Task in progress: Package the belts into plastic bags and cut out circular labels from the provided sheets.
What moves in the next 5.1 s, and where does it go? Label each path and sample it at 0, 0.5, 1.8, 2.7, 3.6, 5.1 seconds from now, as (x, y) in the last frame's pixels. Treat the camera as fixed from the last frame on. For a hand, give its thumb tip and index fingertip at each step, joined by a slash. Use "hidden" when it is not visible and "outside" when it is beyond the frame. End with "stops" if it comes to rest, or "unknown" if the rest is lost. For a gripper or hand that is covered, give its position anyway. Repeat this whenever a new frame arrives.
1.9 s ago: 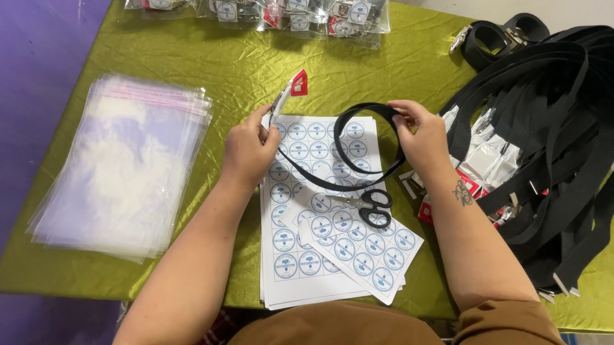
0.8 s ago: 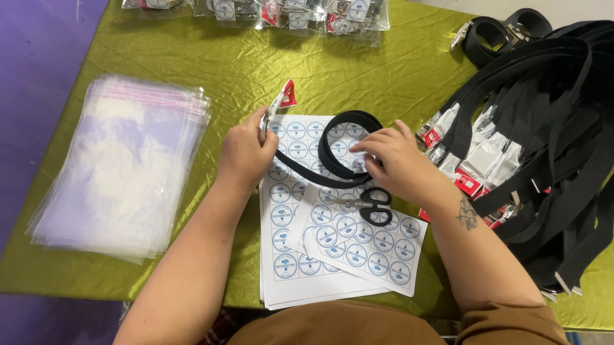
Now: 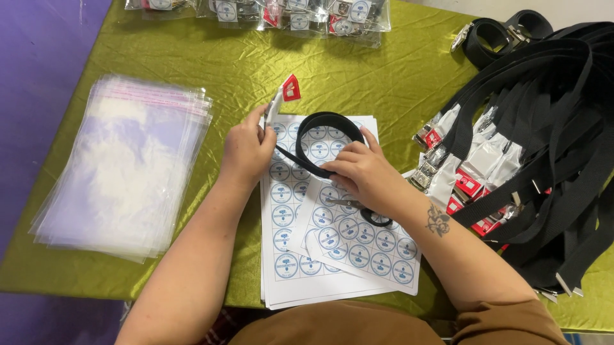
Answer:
black belt with tagged buckle: (321, 144) (330, 149) (319, 151) (309, 111) (296, 126) (334, 136)
left hand: (269, 129)/(266, 106) (278, 138)/(276, 117) (293, 128)/(300, 125) (304, 140)/(292, 92) (311, 155)/(317, 131) (298, 148)/(301, 129)
right hand: (330, 176)/(324, 167) (349, 184)/(341, 164) (340, 173)/(333, 168) (337, 169)/(323, 158) (343, 148)/(344, 127) (340, 167)/(331, 151)

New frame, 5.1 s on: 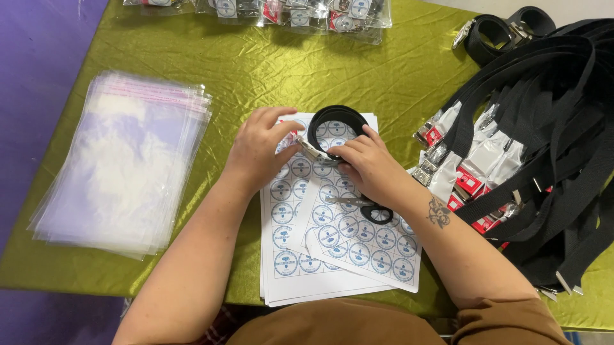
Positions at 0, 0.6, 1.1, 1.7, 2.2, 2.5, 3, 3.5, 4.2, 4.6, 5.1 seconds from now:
black belt with tagged buckle: (334, 135) (327, 133) (332, 130) (339, 126) (338, 125) (338, 125) (341, 125) (340, 125) (336, 126) (328, 136) (329, 139)
clear plastic bag: hidden (120, 161) (130, 145) (240, 88) (229, 78) (228, 79) (224, 75) (223, 68) (251, 93) stops
left hand: (298, 147)/(300, 129) (205, 118)/(178, 105) (202, 104)/(205, 98) (299, 151)/(290, 137) (253, 124)/(261, 120) (257, 130)/(259, 117) (249, 121)/(251, 112) (252, 123)/(265, 105) (287, 137)/(302, 108) (299, 145)/(279, 99) (303, 141)/(308, 113)
right hand: (340, 166)/(330, 151) (329, 161)/(350, 111) (342, 147)/(353, 108) (343, 149)/(355, 110) (343, 147)/(355, 109) (342, 147)/(358, 107) (341, 147)/(361, 111) (346, 139)/(354, 117) (340, 142)/(347, 114) (334, 152)/(337, 122) (332, 153)/(335, 129)

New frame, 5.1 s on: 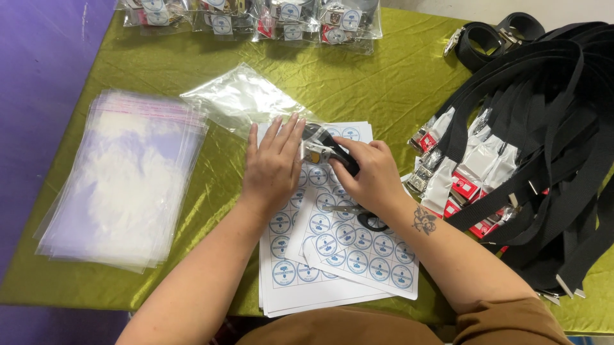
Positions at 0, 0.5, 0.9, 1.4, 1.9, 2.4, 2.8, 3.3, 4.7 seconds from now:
black belt with tagged buckle: (326, 148) (341, 122) (319, 143) (303, 144) (309, 128) (305, 135) (306, 135) (304, 134) (294, 134)
clear plastic bag: (248, 103) (283, 101) (253, 96) (265, 122) (277, 105) (296, 127) (311, 147) (311, 145) (305, 139)
left hand: (301, 150)/(305, 123) (313, 178)/(266, 113) (257, 137)/(288, 117) (255, 133)/(285, 123) (302, 150)/(314, 143) (264, 128)/(296, 115) (249, 131)/(294, 115) (250, 131)/(292, 117) (237, 126)/(280, 112)
right hand: (330, 160)/(332, 137) (354, 147)/(356, 123) (331, 161)/(328, 142) (312, 186)/(340, 147) (327, 172)/(321, 164) (320, 176)/(317, 167) (322, 177)/(320, 166) (318, 171)/(319, 169) (310, 181)/(317, 144)

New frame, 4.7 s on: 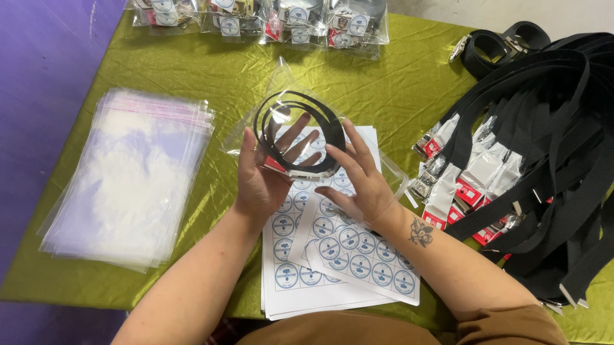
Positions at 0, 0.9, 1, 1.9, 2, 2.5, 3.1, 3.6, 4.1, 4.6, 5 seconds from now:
black belt with tagged buckle: (300, 136) (301, 138) (303, 138) (309, 143) (310, 143) (316, 143) (304, 132) (309, 133) (316, 135) (317, 113) (317, 113)
clear plastic bag: (312, 142) (319, 153) (320, 153) (328, 163) (328, 162) (333, 163) (326, 148) (333, 149) (341, 146) (345, 115) (340, 116)
left hand: (245, 127)/(287, 114) (242, 131)/(299, 119) (242, 130)/(298, 119) (265, 136)/(312, 140) (264, 135)/(315, 139) (285, 139)/(335, 144) (254, 131)/(293, 116) (263, 132)/(314, 122) (294, 139)/(296, 124) (271, 127)/(259, 144) (273, 143)/(264, 137)
right hand: (315, 184)/(324, 147) (320, 180)/(316, 163) (320, 178)/(324, 164) (323, 180)/(308, 157) (323, 176)/(304, 158) (335, 179)/(324, 144) (333, 168)/(322, 158) (332, 167)/(328, 158) (333, 162)/(335, 149) (419, 101)/(394, 91) (377, 141)/(394, 101)

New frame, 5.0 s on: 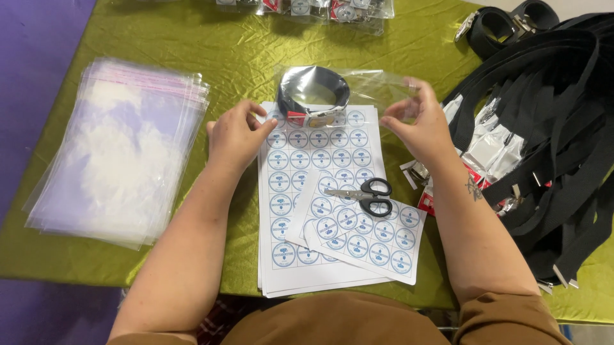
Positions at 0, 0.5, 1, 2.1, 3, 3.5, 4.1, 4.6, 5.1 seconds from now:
clear plastic bag: (343, 97) (360, 91) stops
black-handled scissors: (365, 196) (365, 196) (382, 175) (383, 198) (382, 204) stops
small strip of round labels: (337, 223) (337, 223) (331, 169) (349, 159) (366, 173) (368, 175) (367, 175) (364, 175) (362, 176)
single round blue label: hidden hidden hidden (362, 154) (380, 168) stops
left hand: (272, 124)/(263, 118) (338, 193)/(333, 162) (331, 184)/(325, 153) (338, 162)/(338, 165) (357, 174)/(344, 179) stops
right hand: (381, 124)/(400, 82) (377, 153)/(377, 147) (394, 189)/(394, 175) (375, 230)/(381, 224) (390, 231)/(369, 232) (389, 230)/(370, 230) (386, 233)/(375, 231) (380, 231)/(380, 234) (377, 233)/(384, 236)

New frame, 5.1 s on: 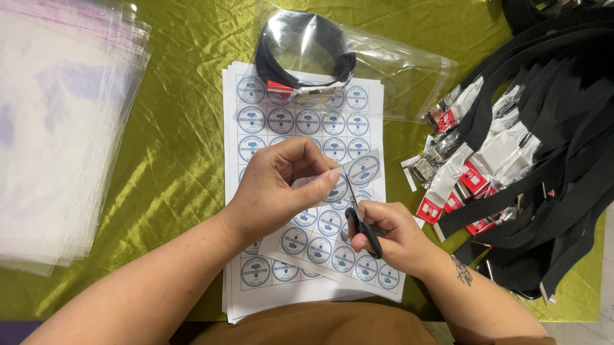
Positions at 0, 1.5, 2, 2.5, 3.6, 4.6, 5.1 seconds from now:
clear plastic bag: (353, 64) (353, 64) (353, 64) (353, 64) (353, 64) (341, 76) (340, 76)
black-handled scissors: (357, 216) (353, 213) (354, 213) (358, 203) (354, 208) stops
small strip of round labels: (340, 182) (326, 190) (325, 190) (324, 180) (323, 196) stops
single round blue label: (364, 171) (359, 175) (359, 176) (366, 155) (465, 141) (339, 104) (331, 105)
left hand: (337, 178)/(321, 182) (332, 188)/(362, 172) (333, 190)/(362, 170) (332, 181)/(355, 153) (317, 166)/(326, 131) (281, 114)/(257, 43) (280, 116)/(258, 46)
right hand: (350, 241)/(356, 239) (345, 239)/(358, 236) (346, 239)/(357, 236) (346, 227)/(364, 228) (475, 144)/(473, 136) (349, 109)/(345, 97) (343, 113)/(346, 100)

